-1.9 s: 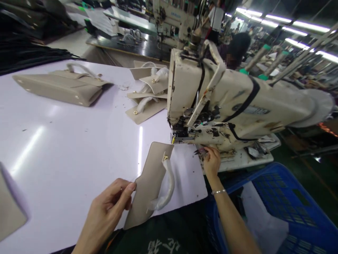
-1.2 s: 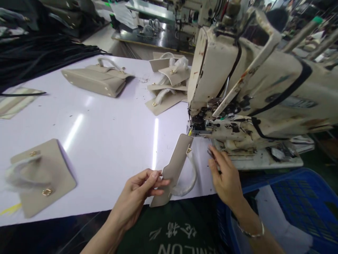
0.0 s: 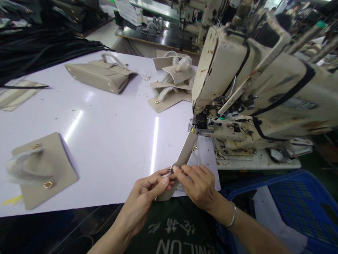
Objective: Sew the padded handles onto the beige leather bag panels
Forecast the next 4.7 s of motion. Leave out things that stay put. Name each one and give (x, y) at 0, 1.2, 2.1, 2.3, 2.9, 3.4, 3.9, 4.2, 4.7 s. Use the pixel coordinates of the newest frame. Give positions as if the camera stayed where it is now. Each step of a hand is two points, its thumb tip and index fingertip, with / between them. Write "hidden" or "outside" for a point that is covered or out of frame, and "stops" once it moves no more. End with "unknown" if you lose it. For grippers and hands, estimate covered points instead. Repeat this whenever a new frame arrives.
beige leather panel with padded handle: (180, 162) (168, 156) (166, 159) (166, 159) (169, 161) (173, 162) (175, 163) (174, 164) (173, 165)
pink thread snips: (174, 171) (186, 180) (184, 184) (184, 183) (207, 170) (211, 171) (211, 172) (212, 174) (213, 173)
left hand: (169, 180)/(171, 189) (167, 189)/(168, 196) (130, 166)/(127, 156) (151, 167)/(152, 172) (166, 183)/(166, 187) (174, 187)/(173, 187) (180, 188)/(177, 186) (179, 190)/(176, 186) (180, 192)/(176, 188)
right hand: (179, 177)/(174, 168) (188, 171)/(184, 172) (187, 176)/(182, 176) (188, 175)/(182, 175) (191, 169)/(193, 161) (196, 168)/(197, 160) (196, 172)/(197, 163) stops

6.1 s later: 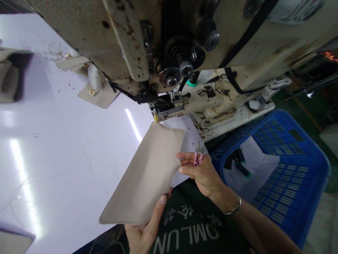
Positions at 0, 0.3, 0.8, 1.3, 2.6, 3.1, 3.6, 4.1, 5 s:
beige leather panel with padded handle: (145, 173) (146, 172) (128, 161) (133, 161) (125, 157) (159, 187) (164, 179) (165, 187) (165, 187)
pink thread snips: (199, 155) (197, 157) (187, 160) (173, 138) (188, 161) (197, 162) (191, 161) (203, 160) (210, 167)
left hand: (167, 198)/(164, 192) (164, 197)/(163, 193) (125, 213)/(130, 184) (121, 157)/(117, 156) (121, 183)/(124, 176) (158, 169)/(144, 147) (182, 177)/(180, 163) (182, 180)/(183, 165) (181, 178)/(182, 172)
right hand: (176, 170)/(177, 156) (178, 171)/(175, 158) (173, 158)/(164, 153) (149, 154)/(144, 143) (174, 158)/(178, 172) (178, 174)/(176, 172) (171, 174)/(175, 176) (180, 173)/(178, 168) (186, 175)/(185, 173)

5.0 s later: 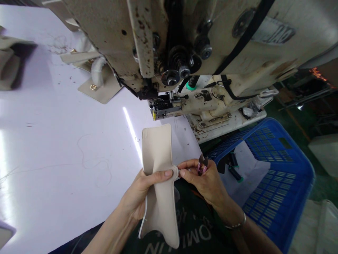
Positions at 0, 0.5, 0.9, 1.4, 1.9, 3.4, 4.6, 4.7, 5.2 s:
beige leather panel with padded handle: (158, 181) (154, 181) (154, 180) (155, 181) (152, 182) hidden (71, 188) (78, 184) (16, 161)
pink thread snips: (202, 165) (189, 169) (187, 174) (187, 174) (192, 164) (173, 162) (185, 143) (185, 143) (183, 148)
right hand: (179, 171)/(178, 170) (185, 175)/(181, 158) (185, 179)/(179, 166) (185, 177)/(179, 167) (187, 170)/(184, 160) (161, 162)/(149, 162) (167, 141)/(165, 136) (167, 143)/(165, 137) (170, 147)/(167, 152)

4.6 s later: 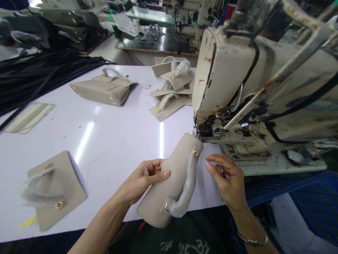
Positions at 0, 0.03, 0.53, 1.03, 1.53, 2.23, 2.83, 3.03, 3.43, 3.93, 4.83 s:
beige leather panel with padded handle: (172, 180) (169, 178) (151, 156) stops
beige leather panel with padded handle: (55, 188) (55, 188) (55, 188) (61, 170) (170, 161) (169, 142) (172, 125) (171, 122) (172, 121) stops
pink thread snips: (224, 171) (223, 171) (216, 175) (202, 177) (200, 170) (205, 156) (209, 146) (207, 144) (207, 144) (203, 144) (199, 143)
left hand: (169, 172)/(173, 171) (167, 171)/(170, 171) (99, 146)/(83, 137) (60, 156)/(63, 159) (169, 154)/(172, 148) (173, 147)/(167, 138) (178, 126)/(173, 122) (178, 122)/(174, 118) stops
right hand: (208, 165)/(206, 159) (207, 166)/(206, 160) (206, 170)/(199, 173) (189, 176)/(186, 172) (186, 170)/(178, 165) unknown

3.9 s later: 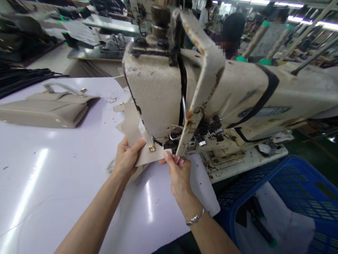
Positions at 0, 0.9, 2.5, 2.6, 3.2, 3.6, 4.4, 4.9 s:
beige leather panel with padded handle: (142, 138) (139, 139) (122, 177) (124, 178) (145, 165) (136, 174) (125, 134) (88, 111)
pink thread snips: (178, 160) (174, 159) (183, 159) (183, 158) (185, 160) (168, 174) (156, 157) (154, 165)
right hand: (166, 151)/(161, 161) (165, 150)/(161, 159) (170, 155)/(179, 166) (171, 153)/(179, 165) (172, 153)/(178, 167) (147, 172)/(149, 173) (156, 145)/(146, 150) (155, 150)/(142, 156)

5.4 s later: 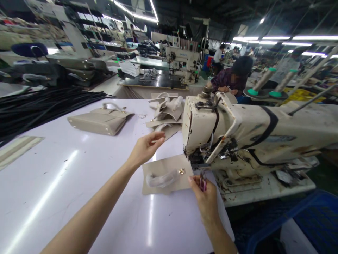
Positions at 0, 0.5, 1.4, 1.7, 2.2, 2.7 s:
beige leather panel with padded handle: (166, 175) (173, 179) (178, 179) (178, 178) (177, 179) (180, 175)
pink thread snips: (203, 183) (201, 178) (204, 175) (206, 175) (206, 181) (205, 185)
left hand: (166, 141)/(165, 134) (185, 191)/(188, 206) (186, 186)/(187, 195) (187, 185)/(188, 191) (186, 187)/(186, 192) (168, 195)/(172, 198)
right hand: (189, 176)/(189, 181) (188, 175)/(187, 179) (192, 176)/(190, 179) (193, 177)/(191, 180) (195, 180)/(194, 191) (193, 182)/(193, 193)

